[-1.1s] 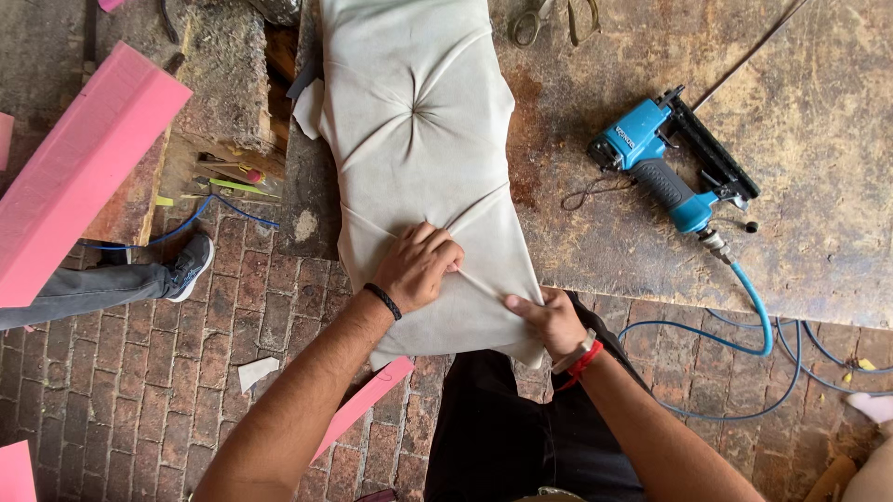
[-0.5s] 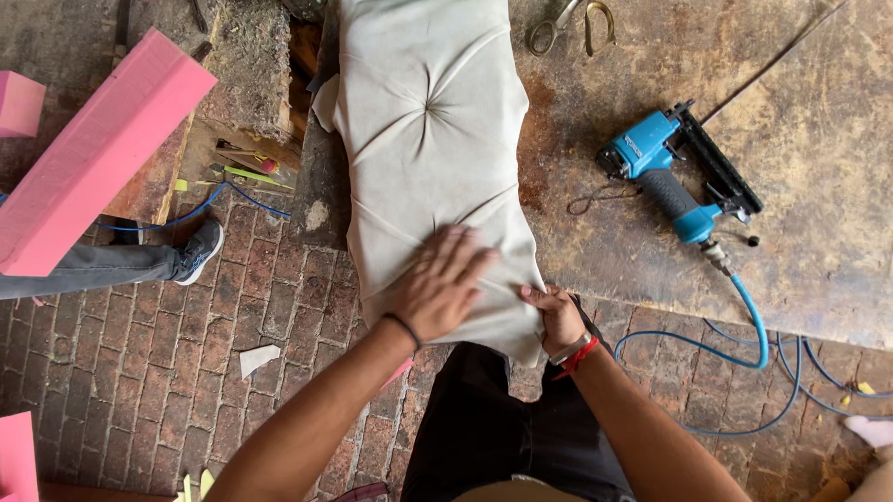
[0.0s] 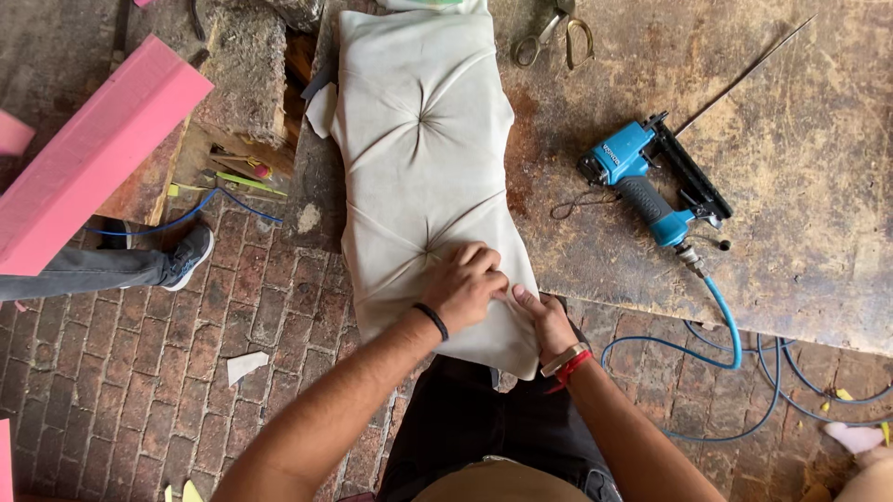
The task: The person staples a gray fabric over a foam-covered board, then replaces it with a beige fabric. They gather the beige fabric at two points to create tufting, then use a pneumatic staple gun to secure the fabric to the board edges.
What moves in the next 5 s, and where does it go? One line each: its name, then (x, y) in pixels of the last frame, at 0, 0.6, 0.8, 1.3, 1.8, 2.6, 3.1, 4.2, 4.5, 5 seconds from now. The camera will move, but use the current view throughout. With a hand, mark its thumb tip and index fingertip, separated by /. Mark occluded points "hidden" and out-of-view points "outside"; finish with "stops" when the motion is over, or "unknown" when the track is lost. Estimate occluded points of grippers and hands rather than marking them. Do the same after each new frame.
padded board covered in beige tufted fabric: (427, 188) (426, 179) (422, 182) (327, 68) (285, 62) (259, 48) (293, 48) (286, 53) (285, 55) (291, 65)
blue pneumatic staple gun: (653, 179) (653, 179) (653, 179) (653, 179) (653, 179) (653, 179) (653, 179) (371, 211) (370, 204) (409, 175)
left hand: (499, 294)/(494, 292) (496, 279)/(484, 255) (475, 328)/(458, 267) (406, 244)/(325, 193) (355, 311)/(352, 287) (282, 231)/(263, 215) (332, 224)/(274, 193) (336, 239)/(260, 195) (335, 243)/(258, 193) (343, 247)/(263, 200)
right hand: (513, 290)/(506, 300) (515, 302)/(523, 303) (497, 301)/(491, 303) (378, 226)/(372, 236) (342, 225)/(335, 236) (329, 235)/(323, 246) (442, 194)/(443, 192) (421, 238)/(415, 210) (422, 231)/(424, 206) (442, 205)/(439, 180)

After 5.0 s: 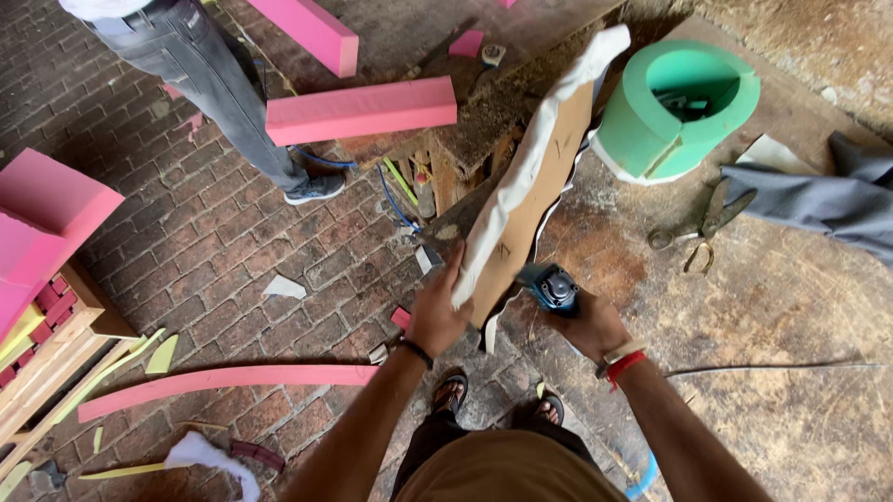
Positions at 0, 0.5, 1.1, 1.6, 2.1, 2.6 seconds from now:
padded board covered in beige tufted fabric: (536, 188) (551, 216) (531, 208) (548, 219) (544, 222) (540, 223)
blue pneumatic staple gun: (553, 291) (618, 305) (618, 305) (605, 319) (628, 306) (598, 249)
left hand: (476, 299)/(458, 240) (530, 249)/(514, 217) (514, 248)/(496, 204) (525, 262)/(520, 200) (516, 265)/(516, 206) (516, 265)/(518, 200)
right hand: (548, 320)/(556, 301) (567, 248)/(549, 257) (542, 235)/(519, 239) (581, 330)/(610, 314) (603, 314)/(612, 297) (578, 273)/(585, 245)

